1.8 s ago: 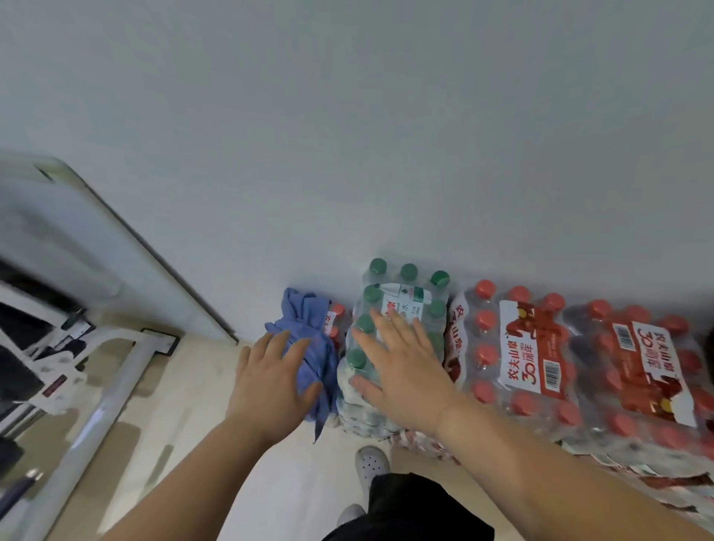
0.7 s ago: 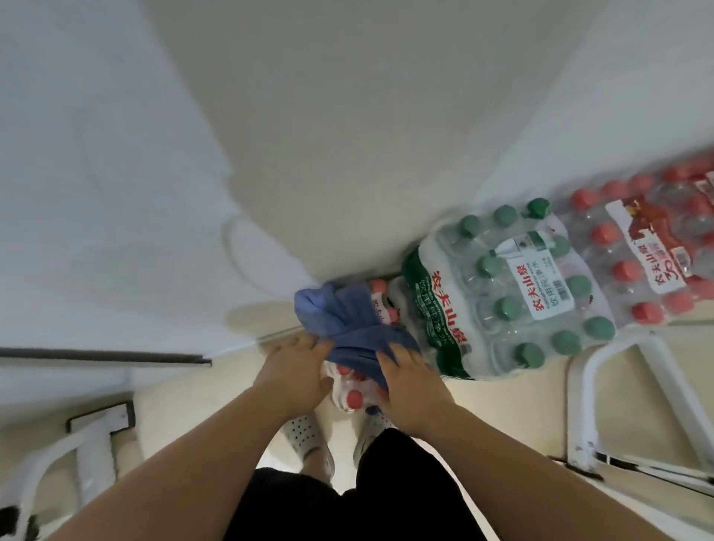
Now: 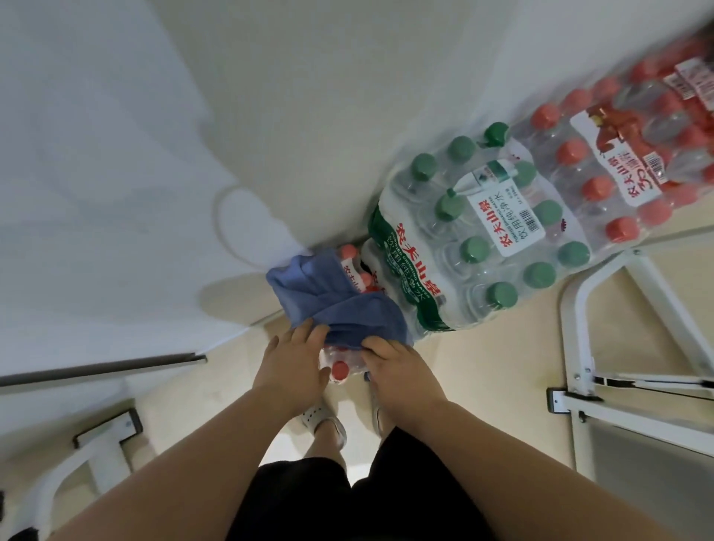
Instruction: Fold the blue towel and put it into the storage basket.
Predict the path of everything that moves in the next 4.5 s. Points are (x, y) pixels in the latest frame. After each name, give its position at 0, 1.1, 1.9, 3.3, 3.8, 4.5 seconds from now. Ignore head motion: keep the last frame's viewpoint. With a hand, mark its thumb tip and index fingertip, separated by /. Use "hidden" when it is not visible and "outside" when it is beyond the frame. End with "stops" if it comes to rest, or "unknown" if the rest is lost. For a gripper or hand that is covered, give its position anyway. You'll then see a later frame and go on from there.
blue towel: (338, 307) (358, 436) (504, 423) (546, 197) (545, 198) (598, 159)
left hand: (331, 367)/(329, 324) outside (640, 537)/outside (587, 102)/(569, 117) (562, 84)/(540, 94) (607, 218)/(550, 201)
right hand: (375, 390)/(360, 362) (430, 464)/(446, 493) (669, 431)/(646, 435) (669, 134)/(680, 97) (665, 117)/(674, 70) (624, 186)/(591, 128)

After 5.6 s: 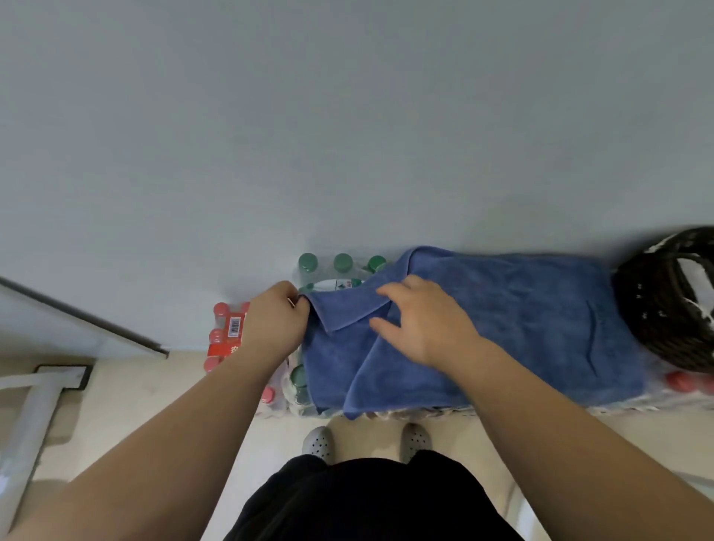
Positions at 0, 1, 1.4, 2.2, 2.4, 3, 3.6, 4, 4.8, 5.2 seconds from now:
blue towel: (474, 323) (460, 324) (444, 323) (446, 333) (493, 330) (501, 322) (519, 324) (537, 349) (518, 318) (466, 322)
left hand: (299, 296)/(299, 305) (319, 322)/(305, 328) (288, 353)/(279, 347) (297, 355)/(294, 332) (389, 349)/(393, 327) (512, 377)/(515, 352) (597, 380)/(582, 348) (472, 352)/(469, 347) (435, 370)/(429, 380) (374, 378)/(370, 379)
right hand: (373, 318)/(380, 284) (368, 248)/(358, 249) (309, 257)/(311, 226) (324, 245)/(328, 225) (391, 244)/(389, 218) (498, 301)/(491, 255) (554, 291)/(548, 246) (491, 296)/(477, 265) (411, 292)/(420, 268) (352, 291)/(374, 246)

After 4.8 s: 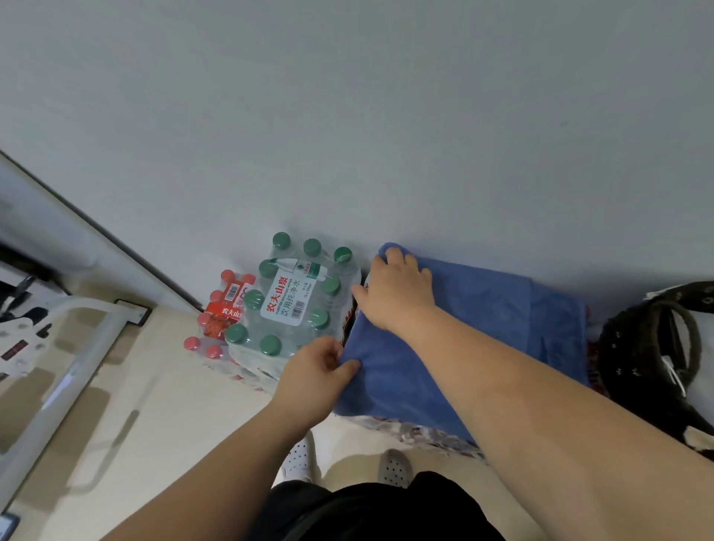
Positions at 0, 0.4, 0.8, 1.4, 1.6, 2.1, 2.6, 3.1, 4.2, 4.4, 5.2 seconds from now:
blue towel: (457, 335) (396, 323) (328, 311) (299, 316) (322, 312) (333, 310) (323, 316) (321, 316) (334, 320) (338, 323) (345, 316)
left hand: (352, 361)/(341, 367) (295, 352)/(290, 352) (228, 333)/(221, 331) (241, 319)/(234, 295) (292, 348)/(293, 323) (356, 380)/(331, 366) (340, 395)/(339, 383) (337, 390)/(345, 379) (396, 403)/(392, 405) (394, 405)/(393, 408) (329, 314)/(320, 294)
right hand: (355, 283)/(379, 266) (298, 269)/(335, 234) (230, 261)/(272, 228) (301, 278)/(344, 250) (368, 304)/(415, 284) (381, 299)/(412, 266) (359, 299)/(371, 268) (364, 308)/(377, 269) (412, 315)/(425, 275) (420, 305)/(436, 259) (362, 300)/(384, 262)

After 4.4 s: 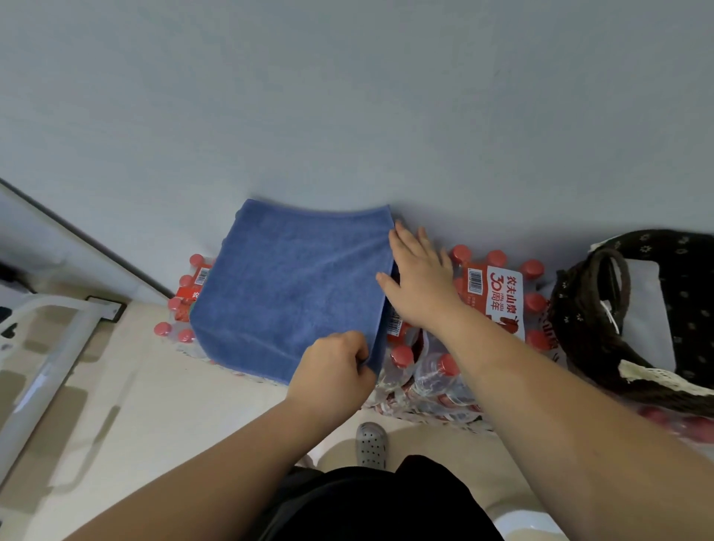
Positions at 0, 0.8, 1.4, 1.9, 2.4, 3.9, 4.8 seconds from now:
blue towel: (299, 290) (308, 285) (283, 290) (289, 296) (294, 301) (286, 290) (289, 300)
left hand: (356, 365)/(355, 367) (289, 282)/(281, 264) (257, 303)/(249, 251) (259, 243)/(267, 219) (255, 229)/(259, 231) (203, 288)/(197, 288) (213, 331)/(210, 330)
right hand: (380, 269)/(394, 224) (324, 269)/(346, 232) (299, 305)/(330, 259) (339, 264)/(354, 241) (353, 263)/(362, 253) (379, 328)/(370, 314) (335, 350)/(351, 343)

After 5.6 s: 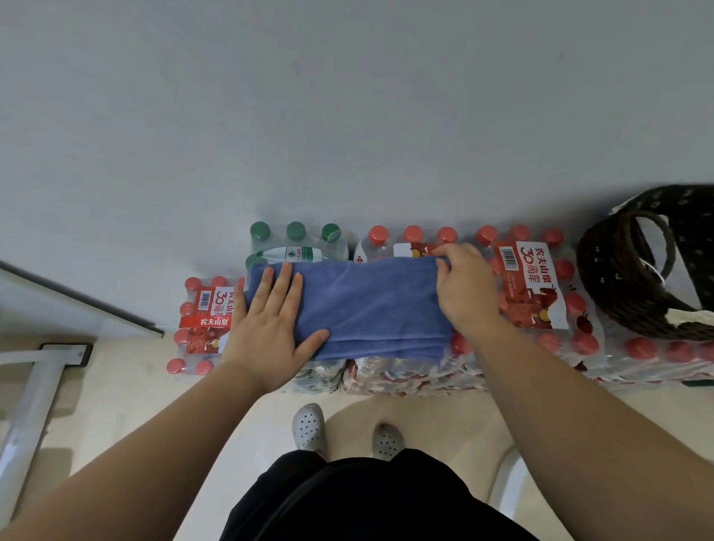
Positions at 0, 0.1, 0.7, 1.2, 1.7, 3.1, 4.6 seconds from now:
blue towel: (357, 309) (357, 309) (353, 309) (348, 311) (343, 307) (437, 299) (403, 309)
left hand: (326, 325)/(297, 270) (325, 326)/(299, 271) (327, 351)/(300, 286) (309, 328)/(293, 277) (290, 307)/(262, 263) (429, 274)/(446, 232) (403, 292)/(377, 279)
right hand: (443, 258)/(434, 254) (446, 260)/(440, 253) (408, 334)/(405, 335) (372, 313)/(380, 299) (333, 311)/(359, 257) (460, 287)/(463, 254) (414, 340)/(402, 291)

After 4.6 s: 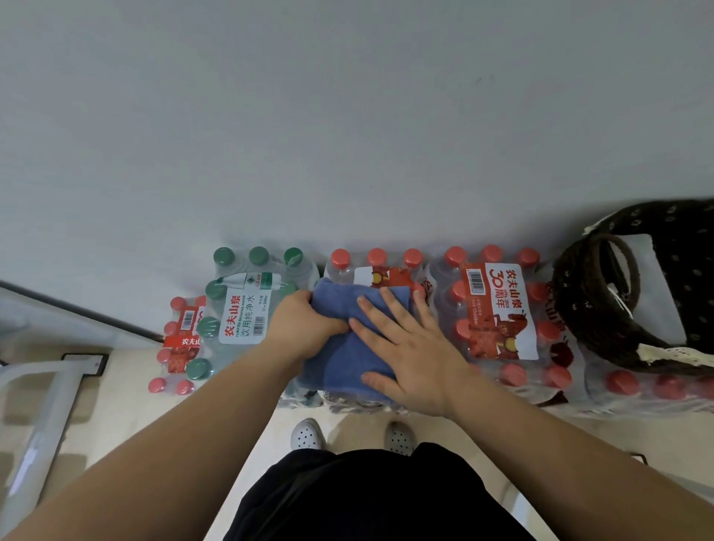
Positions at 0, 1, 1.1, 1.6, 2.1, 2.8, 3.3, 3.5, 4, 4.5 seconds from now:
blue towel: (355, 338) (399, 307) (403, 312) (405, 328) (395, 325) (385, 335) (374, 338) (379, 336) (403, 341) outside
left hand: (353, 321)/(332, 305) (392, 326)/(387, 273) (402, 340)/(395, 285) (417, 363)/(418, 312) (422, 380)/(397, 325) (387, 370)/(368, 309) (369, 367)/(368, 305) (366, 341)/(374, 298) (402, 347)/(392, 325) outside
right hand: (363, 371)/(356, 318) (375, 397)/(363, 337) (393, 400)/(380, 342) (443, 373)/(449, 372) (430, 365)/(413, 293) (400, 342)/(397, 288) (389, 366)/(391, 314) (394, 322)/(404, 287) (411, 347)/(407, 302) outside

